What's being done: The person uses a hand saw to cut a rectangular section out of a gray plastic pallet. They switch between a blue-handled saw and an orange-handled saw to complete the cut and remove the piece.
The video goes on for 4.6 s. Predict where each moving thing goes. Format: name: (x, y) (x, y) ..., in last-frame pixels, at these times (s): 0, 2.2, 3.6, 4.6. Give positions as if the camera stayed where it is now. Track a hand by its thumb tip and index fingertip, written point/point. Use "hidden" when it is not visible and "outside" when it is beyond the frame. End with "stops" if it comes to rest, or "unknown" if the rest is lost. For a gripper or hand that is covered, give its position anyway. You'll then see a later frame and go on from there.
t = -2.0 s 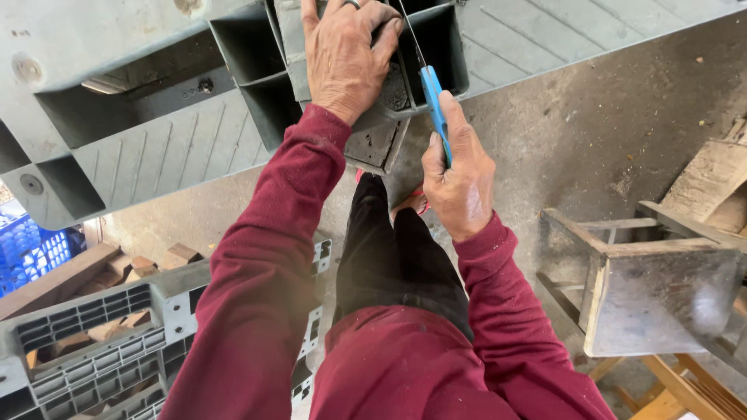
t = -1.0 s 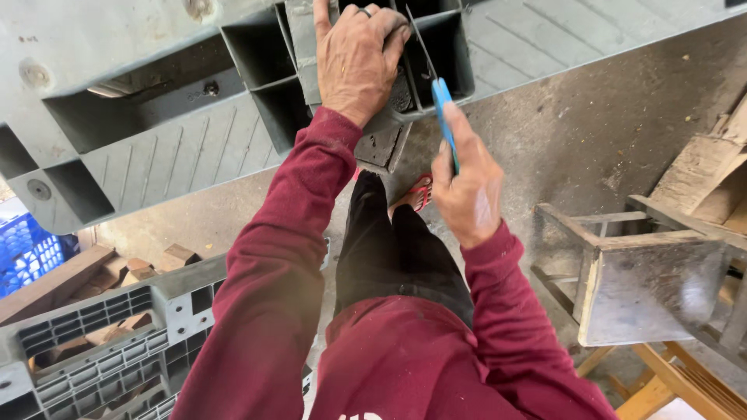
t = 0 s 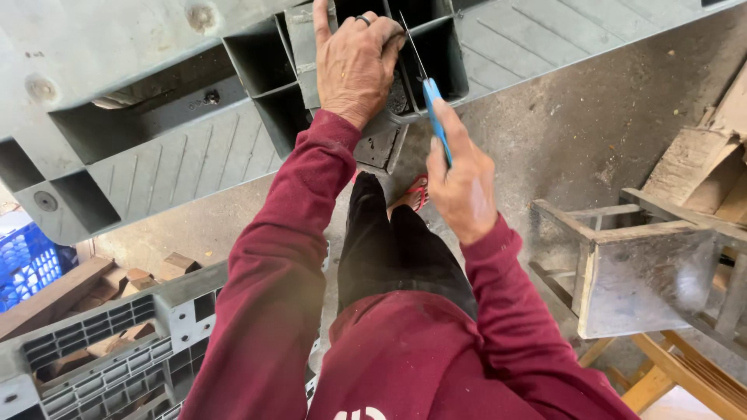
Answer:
blue-handled saw: (433, 99) (418, 48) (415, 53) (488, 170)
rectangular gray plastic piece: (306, 44) (306, 45) (301, 27) (296, 31)
left hand: (400, 34)/(396, 34) (401, 27)/(390, 29) (342, 1)/outside (348, 2)/outside
right hand: (432, 128)/(440, 84) (420, 98)/(416, 56) (423, 97)/(422, 45) (483, 202)/(497, 147)

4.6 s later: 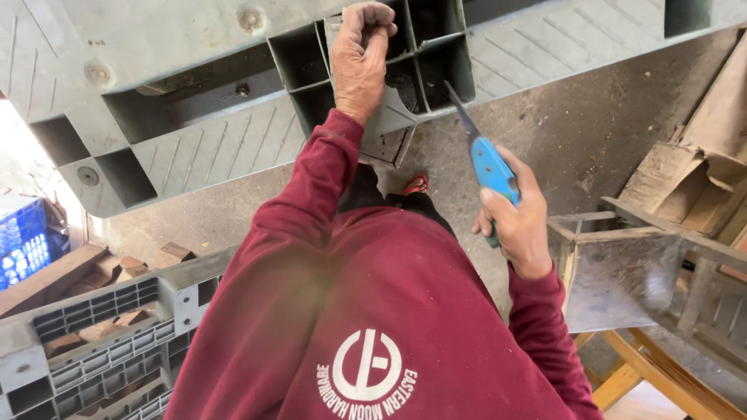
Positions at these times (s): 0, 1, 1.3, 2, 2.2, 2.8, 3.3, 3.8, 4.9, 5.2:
blue-handled saw: (490, 166) outside (469, 8) (446, 24) (427, 30) (439, 26) (429, 40) (455, 24) (420, 44) (428, 39)
rectangular gray plastic piece: (335, 47) (349, 58) stops
left hand: (382, 27)/(386, 16) (684, 29)/(686, 37) (492, 28)/(464, 23) outside outside outside outside outside outside (360, 9)/(338, 13)
right hand: (486, 191)/(498, 148) outside (512, 4)/outside outside outside outside (518, 6)/(503, 13) (568, 7)/(544, 7) (499, 32)/(501, 31) (472, 40)/(440, 24)

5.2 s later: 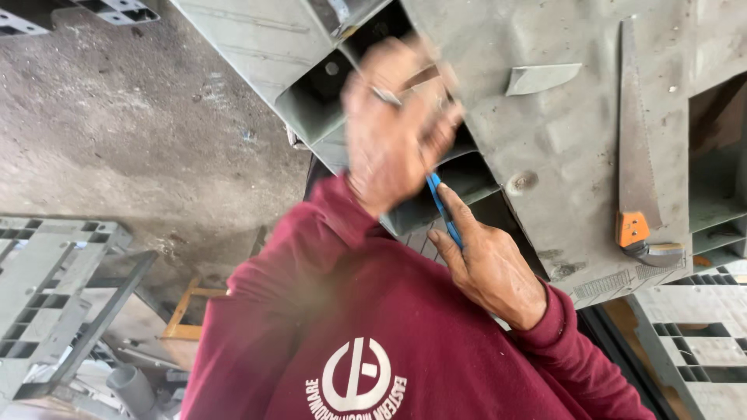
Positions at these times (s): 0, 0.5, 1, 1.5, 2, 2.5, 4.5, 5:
blue-handled saw: (437, 189) (458, 208) (447, 195) (454, 213) (445, 202) (454, 221) (417, 267) (396, 255)
rectangular gray plastic piece: (420, 91) (427, 94) (427, 110) (433, 100) (430, 105) (427, 96) hidden hidden
left hand: (457, 128)/(450, 93) (467, 114)/(445, 43) (459, 114)/(435, 48) (463, 109)/(437, 40) (463, 112)/(439, 42) (459, 105)/(434, 38) (430, 109)/(422, 92) unknown
right hand: (442, 242)/(452, 196) (463, 253)/(468, 209) (458, 235)/(458, 195) (461, 253)/(468, 210) (454, 244)/(457, 197) (462, 265)/(465, 221) (405, 296)/(427, 271) (385, 283)/(401, 264)

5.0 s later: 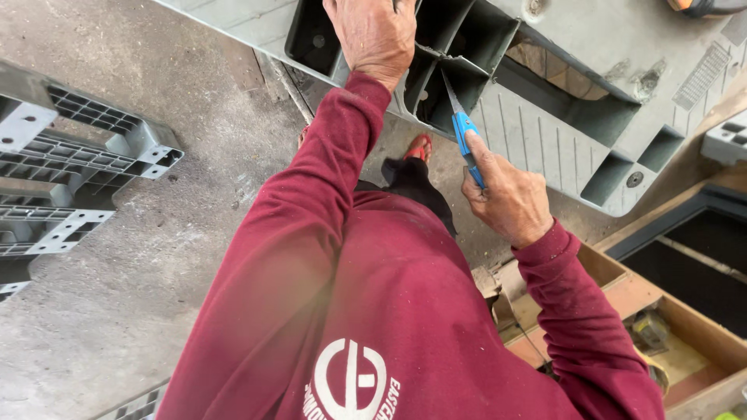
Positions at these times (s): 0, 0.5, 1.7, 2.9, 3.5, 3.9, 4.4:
blue-handled saw: (463, 131) (472, 134) (449, 127) (449, 123) (438, 106) (437, 110) (441, 121)
right hand: (471, 174)/(473, 130) (470, 182)/(474, 136) (451, 170)/(458, 127) (434, 166)/(451, 119) (424, 144)/(434, 102) (419, 146)/(430, 104) (429, 159)/(433, 117)

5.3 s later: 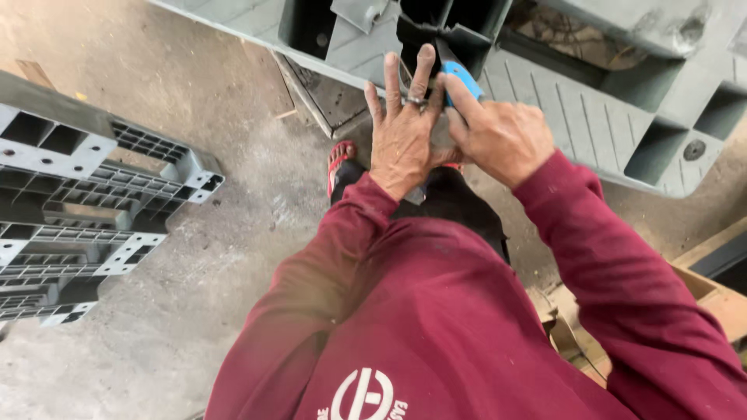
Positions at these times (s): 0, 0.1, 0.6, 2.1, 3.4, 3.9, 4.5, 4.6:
blue-handled saw: (460, 77) (456, 61) (471, 91) (456, 64) (461, 70) (583, 90) (523, 71) (526, 64)
left hand: (461, 156)/(438, 75) (461, 134)/(433, 53) (458, 148)/(451, 72) (443, 132)/(439, 59) (428, 128)/(417, 34) (432, 31)/outside outside outside
right hand: (452, 118)/(449, 77) (442, 94)/(447, 58) (456, 130)/(455, 83) (438, 98)/(443, 49) (443, 117)/(449, 79) (542, 149)/(589, 99) (529, 116)/(519, 77) (534, 109)/(517, 74)

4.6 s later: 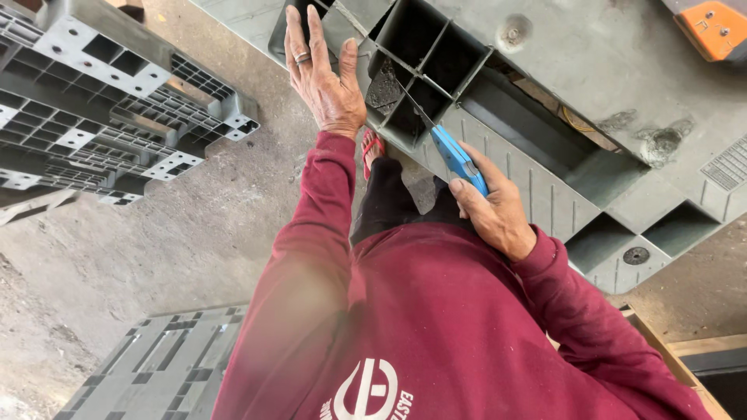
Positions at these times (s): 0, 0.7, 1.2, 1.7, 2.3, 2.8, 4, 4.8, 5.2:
blue-handled saw: (448, 147) outside outside outside hidden hidden hidden hidden hidden
orange-handled saw: (698, 12) (698, 12) (698, 12) outside (451, 199) (394, 208) (378, 219) (386, 184) (379, 184)
rectangular gray plastic piece: (350, 20) outside outside outside hidden hidden hidden hidden hidden
left hand: (353, 42)/(310, 9) (369, 28)/outside outside outside (423, 217)/(439, 189) (424, 243)/(401, 220) (401, 268)/(391, 245) (414, 228)/(395, 215) (385, 258)/(388, 248)
right hand: (453, 185)/(458, 146) (454, 66)/(471, 4) outside (736, 84)/outside (436, 289)/(428, 264) (392, 308)/(409, 267) (382, 297)/(393, 260) (384, 263)/(396, 228) (380, 261)/(376, 249)

